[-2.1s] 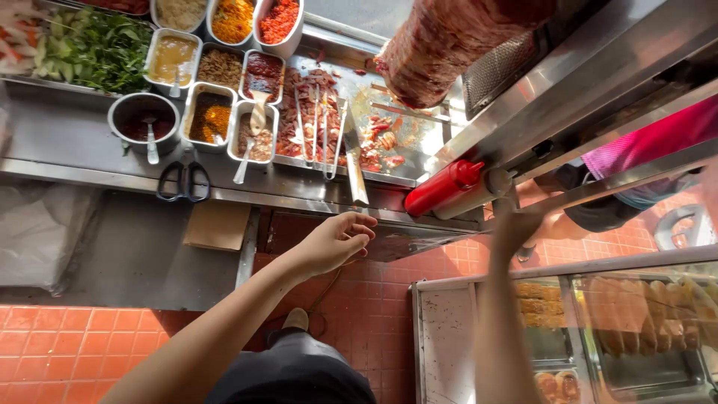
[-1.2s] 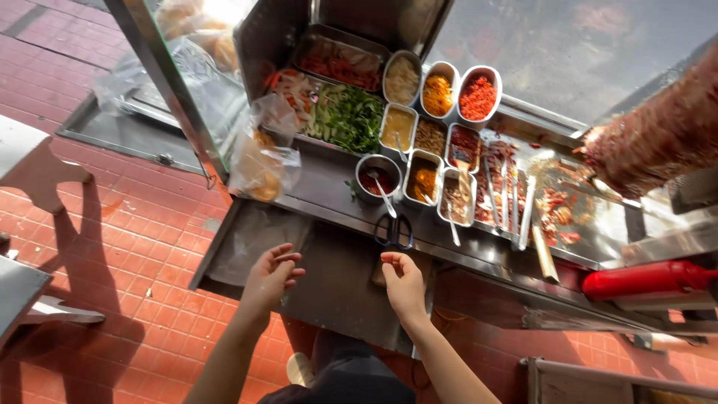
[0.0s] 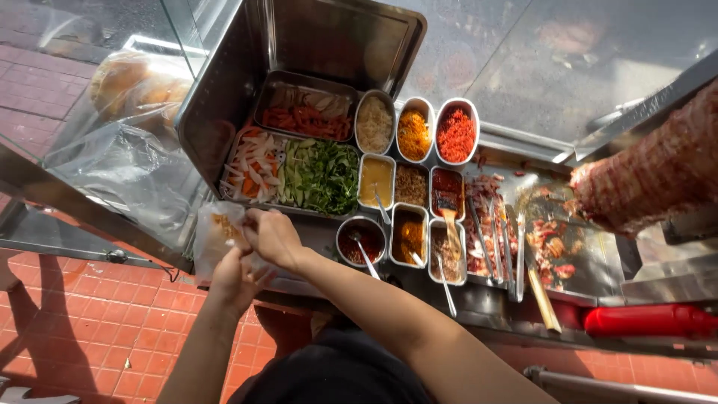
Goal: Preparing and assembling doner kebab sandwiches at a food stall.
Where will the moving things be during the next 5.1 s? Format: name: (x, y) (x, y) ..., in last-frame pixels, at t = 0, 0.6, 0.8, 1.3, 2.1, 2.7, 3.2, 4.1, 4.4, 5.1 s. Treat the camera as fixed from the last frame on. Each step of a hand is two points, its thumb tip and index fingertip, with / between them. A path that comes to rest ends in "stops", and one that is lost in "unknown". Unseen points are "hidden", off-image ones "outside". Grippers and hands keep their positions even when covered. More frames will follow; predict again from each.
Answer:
left hand: (239, 245)/(238, 249) (276, 294)/(271, 280) (319, 271)/(323, 256) (307, 228)/(304, 212) (309, 199)/(308, 187) (320, 174)/(328, 166) (309, 178)/(312, 168) (315, 161)/(318, 152) (313, 161)/(316, 152) (379, 216)/(384, 198)
right hand: (247, 227)/(248, 213) (379, 322)/(374, 314) (417, 309)/(412, 302) (359, 228)/(357, 215) (324, 172)/(325, 167) (331, 190)/(338, 174) (326, 188)/(329, 172) (329, 155)/(331, 148) (332, 153)/(334, 143) (454, 233)/(453, 228)

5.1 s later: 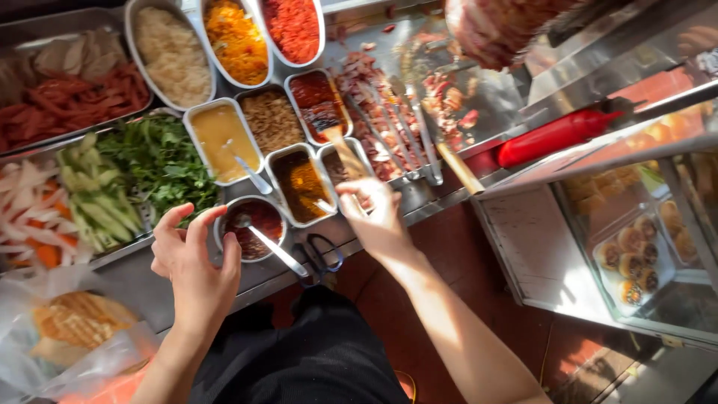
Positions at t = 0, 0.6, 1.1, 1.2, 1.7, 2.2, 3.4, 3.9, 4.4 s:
metal tongs: (417, 137) (417, 137) (417, 137) (417, 137) (419, 129) (451, 178) (610, 138) stops
metal tongs: (385, 135) (385, 135) (385, 135) (385, 135) (385, 135) (385, 135) (498, 175) (514, 160) (513, 158)
wooden-handled knife: (444, 148) (444, 148) (444, 148) (444, 148) (444, 148) (444, 148) (436, 134) (467, 144) (442, 138)
left hand: (234, 239)/(223, 212) (320, 244)/(300, 216) (329, 247)/(304, 219) (323, 255)/(298, 224) (272, 306)/(250, 275) (340, 288)/(314, 266) (475, 177)/(470, 182) (473, 192)/(456, 180) (449, 179)/(433, 179)
right hand: (339, 199)/(334, 193) (411, 167)/(418, 170) (397, 165)/(411, 150) (398, 172)/(419, 151) (430, 169)/(436, 167) (462, 207)/(480, 195) (532, 209)/(534, 198) (541, 183)/(547, 175) (540, 182)/(545, 175)

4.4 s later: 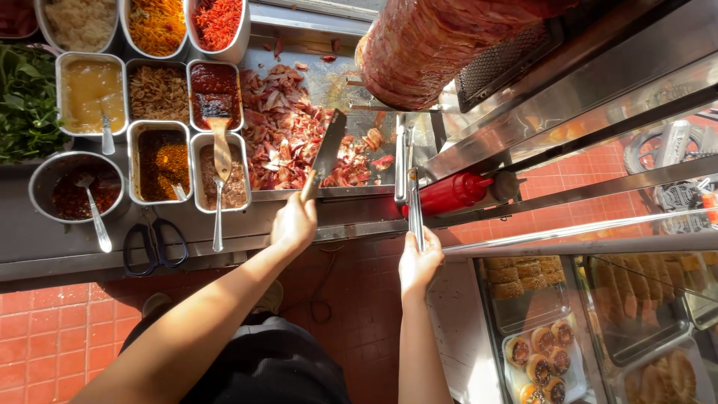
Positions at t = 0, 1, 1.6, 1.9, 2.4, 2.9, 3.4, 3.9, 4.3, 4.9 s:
metal tongs: (415, 211) (419, 212) (412, 208) (407, 198) (377, 195) (298, 85) (331, 147) (313, 173) (325, 166) (325, 177)
wooden-handled knife: (323, 159) (308, 175) (323, 183) (304, 197) (245, 171) (247, 78) (248, 161) (245, 146) (247, 127) (253, 155)
left hand: (315, 201)/(304, 199) (291, 211)/(287, 213) (300, 218)/(292, 218) (276, 237)/(273, 234) (230, 232)/(230, 220) (257, 118)/(245, 114) (240, 206)/(226, 172) (242, 205)/(226, 177) (269, 202)/(248, 172) (266, 221)/(244, 188)
right hand: (410, 232)/(419, 228) (412, 237)/(422, 232) (408, 233)/(418, 227) (407, 226)/(417, 216) (377, 223)/(392, 212) (298, 100)/(303, 89) (322, 176)/(330, 153) (316, 193)/(324, 167) (323, 197)/(334, 173) (324, 209)/(343, 187)

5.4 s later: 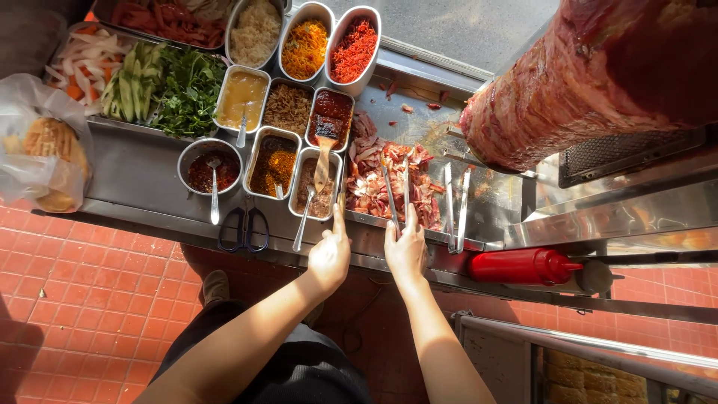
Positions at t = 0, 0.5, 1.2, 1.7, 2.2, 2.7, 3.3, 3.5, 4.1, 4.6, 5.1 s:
metal tongs: (397, 193) (393, 176) (397, 188) stops
wooden-handled knife: (342, 185) (337, 210) stops
dark-handled scissors: (245, 226) (245, 226) (245, 226) (245, 226) (239, 223) (244, 262) (202, 255) (209, 256) (185, 252) (171, 225) (167, 188)
small green herb sprig: hidden hidden (189, 180) (189, 180) (189, 180) (189, 180) (189, 180) (189, 180) (136, 114) hidden hidden
left hand: (342, 244)/(330, 209) (296, 244)/(277, 206) (153, 183)/(173, 188) (167, 169)/(190, 170) (149, 185)/(164, 182) (153, 179)/(167, 168) (142, 173)/(150, 156) (156, 183)/(147, 164) (124, 126)/(121, 128) (116, 132)/(116, 122) (65, 183)/(70, 162)
right hand: (392, 222)/(416, 203) (383, 208)/(404, 187) (195, 219)/(203, 203) (228, 289)/(234, 275) (203, 237)/(207, 230) (206, 283)/(231, 261) (162, 283)/(184, 258) (165, 284)/(187, 259) (145, 276)/(168, 252) (129, 236)/(163, 220) (114, 204)/(161, 188)

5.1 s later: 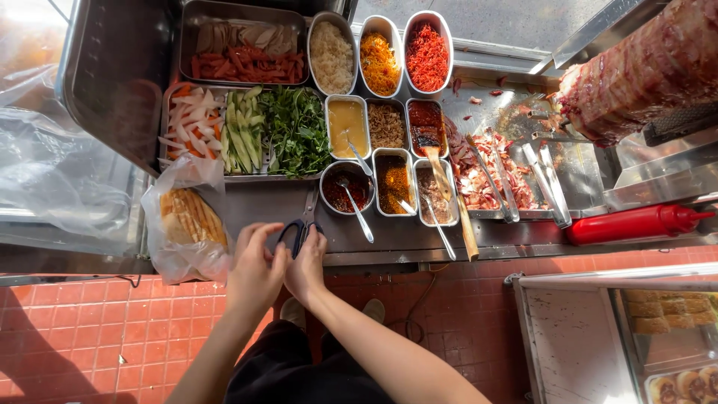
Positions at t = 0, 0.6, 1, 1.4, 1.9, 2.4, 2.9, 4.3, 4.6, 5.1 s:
left hand: (283, 244)/(279, 224) (394, 247)/(401, 228) (523, 321)/(535, 299) outside outside outside outside outside outside outside
right hand: (284, 252)/(316, 227) (434, 285)/(432, 275) (572, 362)/(574, 350) outside outside outside outside outside outside outside

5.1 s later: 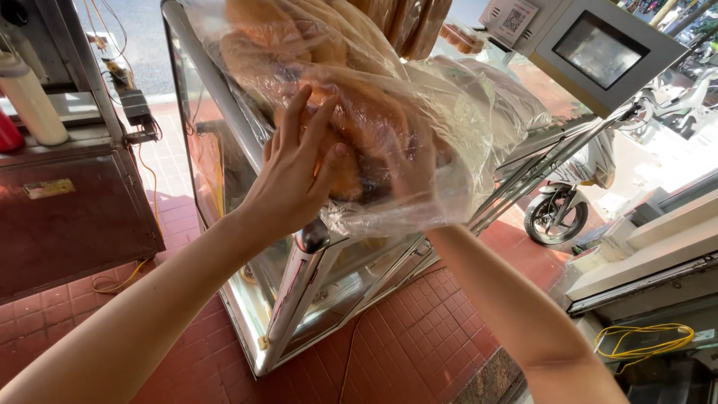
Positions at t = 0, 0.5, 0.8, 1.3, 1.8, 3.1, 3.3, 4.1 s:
large clear plastic bread cover: (359, 123) (375, 139) (372, 148) (380, 151) (370, 141) (331, 69) stops
left hand: (339, 151)/(329, 99) (381, 240)/(400, 201) (362, 257)/(385, 256) (372, 301)/(378, 276) (383, 213)/(370, 217) (336, 260)/(327, 205) (224, 343)/(196, 288) outside
right hand: (367, 143)/(384, 106) (445, 205)/(458, 197) (486, 191)/(488, 183) (511, 200)/(502, 186) (490, 156)/(459, 184) (359, 252)/(418, 200) (263, 305)/(273, 271) (19, 271)/(28, 251)

